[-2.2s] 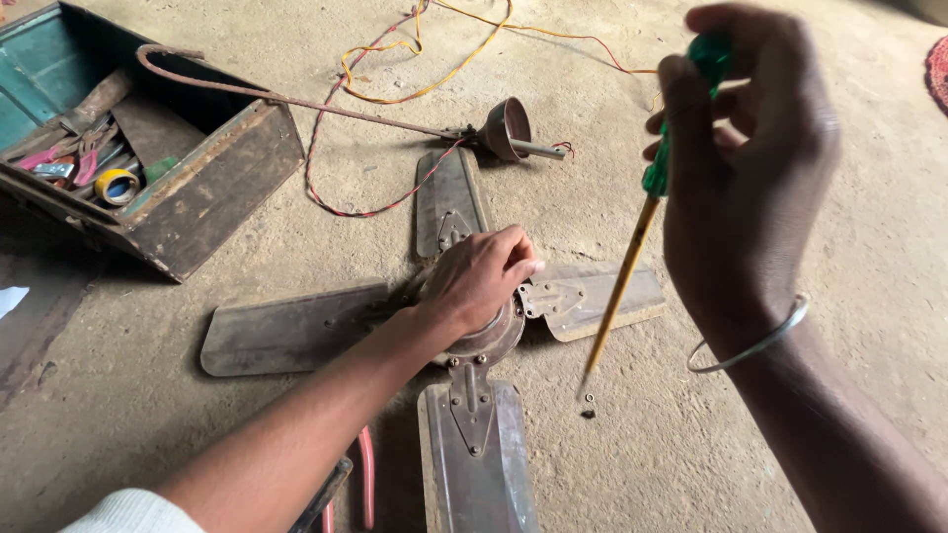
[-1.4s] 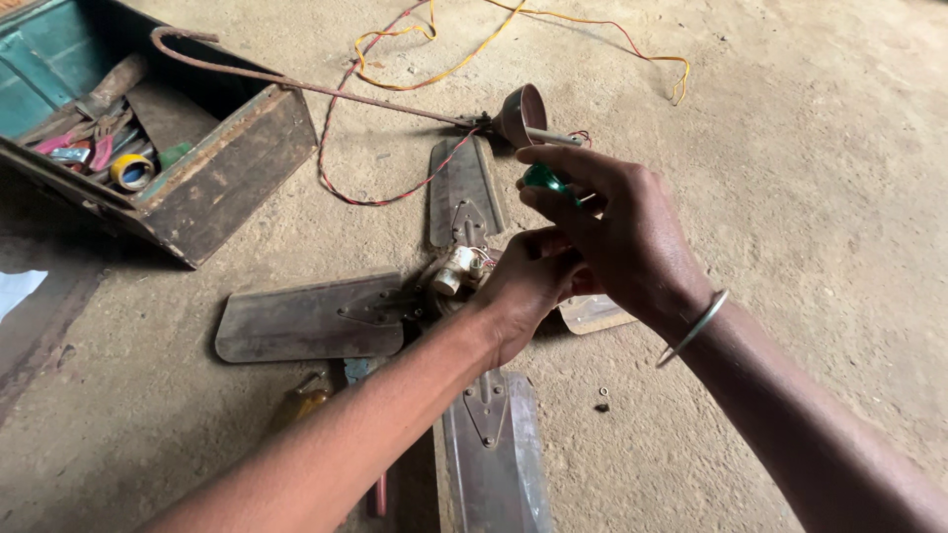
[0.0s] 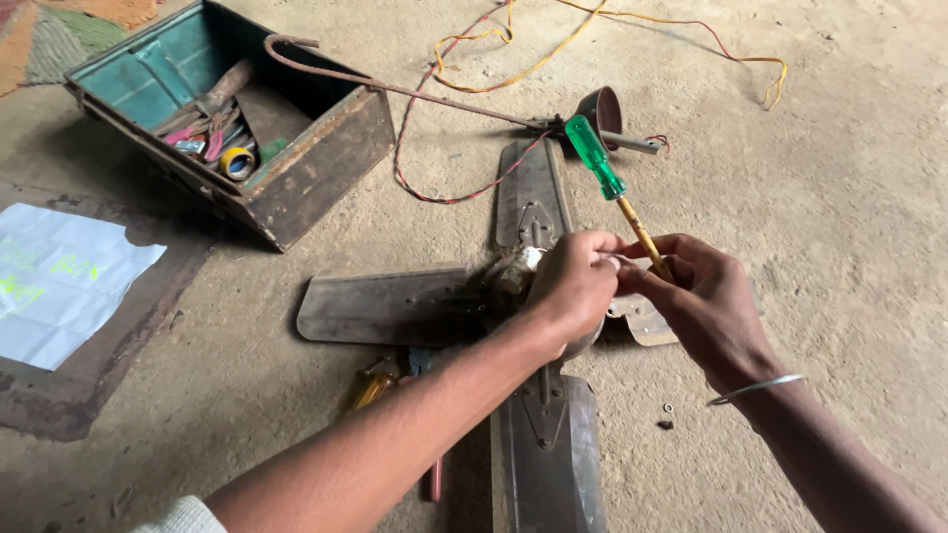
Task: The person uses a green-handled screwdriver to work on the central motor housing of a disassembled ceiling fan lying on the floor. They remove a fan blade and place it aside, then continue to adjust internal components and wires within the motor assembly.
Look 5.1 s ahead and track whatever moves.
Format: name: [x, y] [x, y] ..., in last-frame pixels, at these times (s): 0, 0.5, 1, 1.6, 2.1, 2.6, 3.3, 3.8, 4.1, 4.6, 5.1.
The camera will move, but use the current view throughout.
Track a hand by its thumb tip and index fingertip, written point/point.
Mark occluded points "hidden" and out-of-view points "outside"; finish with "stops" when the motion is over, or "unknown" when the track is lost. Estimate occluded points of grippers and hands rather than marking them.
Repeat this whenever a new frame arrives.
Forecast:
green-handled screwdriver: [634, 222] [615, 248] [622, 263] [633, 296] [658, 331] [686, 362] [662, 310] [634, 274] [600, 264] [523, 260] [517, 291]
left hand: [616, 262]/[628, 254] [619, 268]/[628, 281] [618, 275]/[617, 276] [613, 277]/[590, 260] [627, 304]/[612, 321] [652, 395]/[652, 373] [615, 292]/[609, 281] [582, 241]/[571, 245] [584, 237]/[579, 261] [502, 227]/[502, 255] [492, 270]/[498, 284]
right hand: [625, 271]/[627, 253] [622, 288]/[624, 273] [618, 296]/[620, 286] [635, 310]/[627, 290] [658, 345]/[655, 346] [699, 356]/[684, 356] [674, 330]/[669, 336] [638, 290]/[637, 301] [589, 274]/[578, 278] [551, 292]/[543, 276] [526, 310]/[524, 286]

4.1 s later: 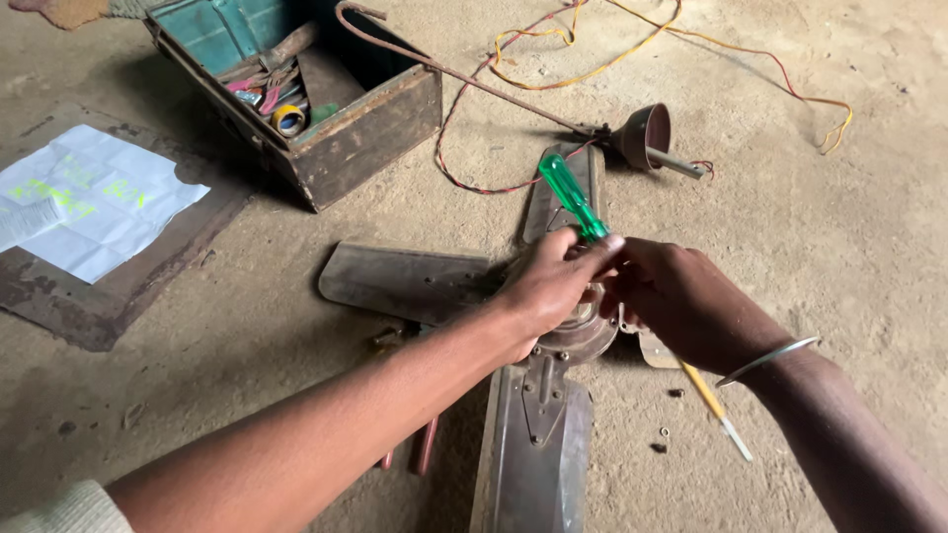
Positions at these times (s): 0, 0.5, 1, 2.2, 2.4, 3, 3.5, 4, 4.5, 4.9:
green-handled screwdriver: [625, 275] [548, 259] [537, 290] [557, 329] stops
metal fan blade: [681, 332] [681, 332] [681, 332] [681, 332] [681, 332] [721, 323] [724, 319] [707, 315] [707, 310] [698, 299]
left hand: [614, 244]/[604, 268] [533, 222]/[528, 251] [515, 265]/[519, 280] [575, 318]/[557, 345] [609, 335]/[609, 341] [602, 333]/[615, 332] [613, 333]/[614, 335] [621, 325]/[626, 329] [624, 324]/[632, 323] [615, 343]/[633, 327]
right hand: [613, 282]/[601, 284] [571, 293]/[566, 277] [543, 308]/[544, 284] [635, 310]/[665, 259] [631, 338]/[644, 296] [657, 344]/[644, 307] [638, 351]/[643, 302] [693, 377]/[656, 273] [697, 372]/[659, 279] [696, 369]/[657, 274]

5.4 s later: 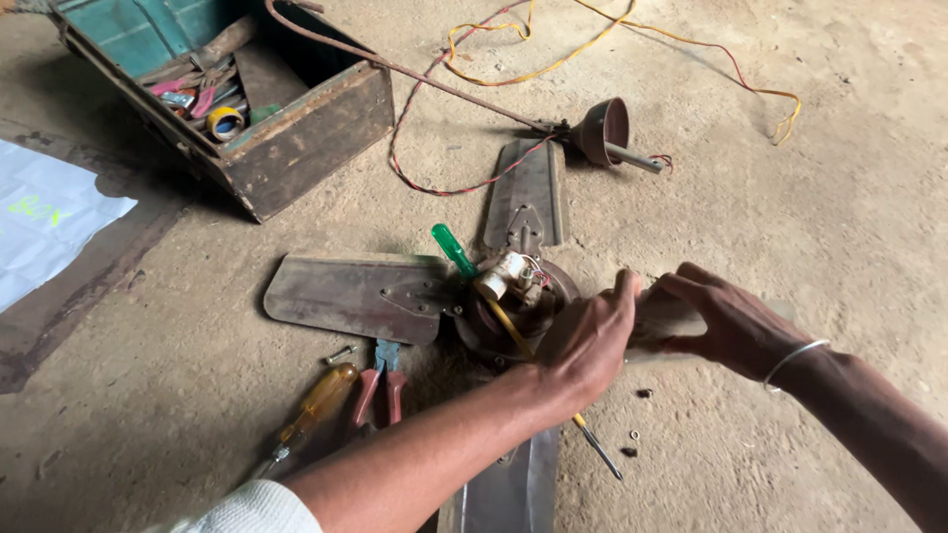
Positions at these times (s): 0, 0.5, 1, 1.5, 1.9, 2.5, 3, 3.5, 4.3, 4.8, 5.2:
green-handled screwdriver: [517, 338] [517, 338] [517, 338] [517, 338] [517, 338] [517, 338] [517, 338] [517, 338] [518, 322] [498, 329] [512, 242]
metal fan blade: [674, 317] [723, 298] [710, 296] [708, 342] [719, 359] [725, 389] [724, 379] [717, 395] stops
left hand: [625, 303]/[618, 325] [664, 360]/[657, 355] [661, 368]/[648, 366] [661, 409]/[616, 341] [661, 423]/[645, 370] [718, 505]/[711, 471] [696, 452]/[687, 409] [566, 336]/[575, 318] [512, 325]/[502, 354] [492, 316]/[492, 333] [536, 275]/[540, 276]
right hand: [649, 351]/[647, 291] [720, 325]/[797, 234] [712, 345]/[704, 338] [712, 380]/[711, 379] [722, 388]/[724, 389] [730, 421]/[741, 432] [738, 423]/[787, 406] [569, 401]/[575, 366] [565, 383]/[570, 384] [554, 393]/[564, 400] [563, 366]/[564, 326]

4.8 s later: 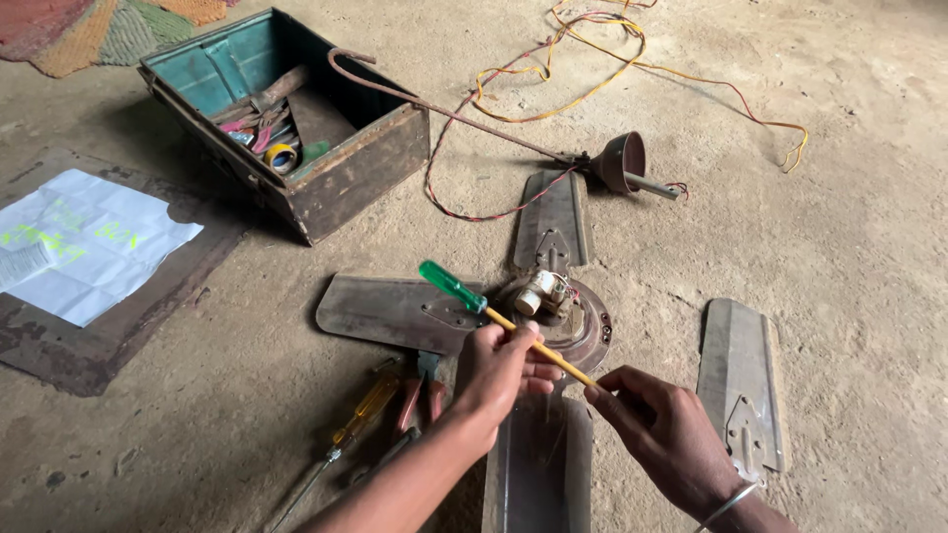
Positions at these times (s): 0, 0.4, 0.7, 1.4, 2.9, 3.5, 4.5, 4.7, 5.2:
green-handled screwdriver: [530, 341] [545, 257] [583, 221] [627, 231] [639, 258] [626, 264] [635, 281] [626, 287] [627, 270]
ceiling fan motor with blades: [550, 326] [550, 326] [550, 326] [550, 326] [550, 326] [546, 336] [543, 341] stops
left hand: [528, 324]/[527, 341] [573, 280]/[576, 283] [591, 301]/[593, 286] [603, 310]/[602, 294] [570, 383]/[566, 365] [564, 393]/[564, 375] [586, 389]/[563, 386] [638, 318]/[617, 260] [668, 267]/[675, 198]
right hand: [588, 393]/[596, 402] [597, 368]/[596, 332] [591, 352]/[589, 325] [614, 249]/[649, 215] [631, 253]/[658, 227] [613, 272]/[640, 244] [658, 235]/[685, 202] [643, 229]/[669, 202] [656, 236]/[725, 182]

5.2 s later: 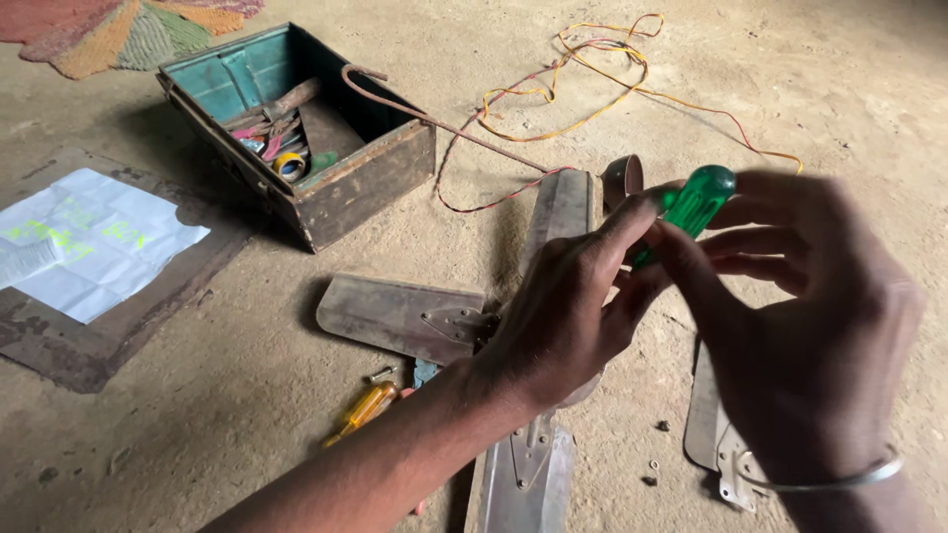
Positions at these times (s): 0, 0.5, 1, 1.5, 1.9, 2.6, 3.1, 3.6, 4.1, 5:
green-handled screwdriver: [630, 278] [635, 291] [644, 289] [635, 282] [638, 280] [638, 281] [641, 291] [657, 278] [664, 270] [648, 265]
left hand: [670, 275]/[679, 209] [688, 294]/[684, 197] [692, 301]/[682, 247] [680, 286]/[682, 264] [679, 289]/[679, 273] [679, 287]/[672, 267] [705, 291]/[702, 237] [691, 283]/[705, 242] [709, 268]/[716, 224] [675, 272]/[701, 230]
right hand: [661, 243]/[727, 195] [663, 229]/[691, 173] [682, 228]/[752, 199] [677, 220]/[724, 180] [679, 212]/[718, 174] [673, 213]/[702, 169] [694, 228]/[738, 190] [705, 212]/[732, 177] [711, 203]/[732, 186] [696, 210]/[708, 164]

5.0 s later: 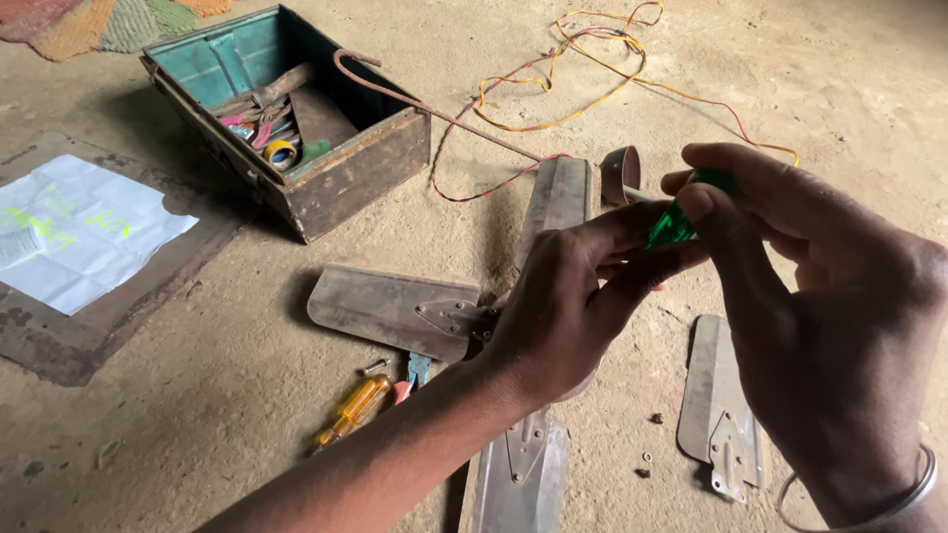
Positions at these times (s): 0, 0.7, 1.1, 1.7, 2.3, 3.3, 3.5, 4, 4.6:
green-handled screwdriver: [643, 255] [633, 261] [647, 251] [648, 256] [633, 274] [639, 268] [637, 267] [645, 257] [654, 256]
left hand: [670, 261]/[697, 218] [675, 262]/[685, 213] [680, 258]/[688, 227] [688, 268]/[691, 238] [689, 283]/[677, 254] [689, 272]/[688, 245] [692, 273]/[687, 242] [688, 262]/[696, 233] [687, 268]/[698, 214]
right hand: [694, 197]/[706, 150] [675, 178]/[694, 145] [676, 175]/[690, 152] [667, 186]/[703, 137] [676, 190]/[679, 146] [682, 196]/[704, 160] [682, 194]/[732, 152] [691, 195]/[714, 166] [696, 193]/[727, 148]

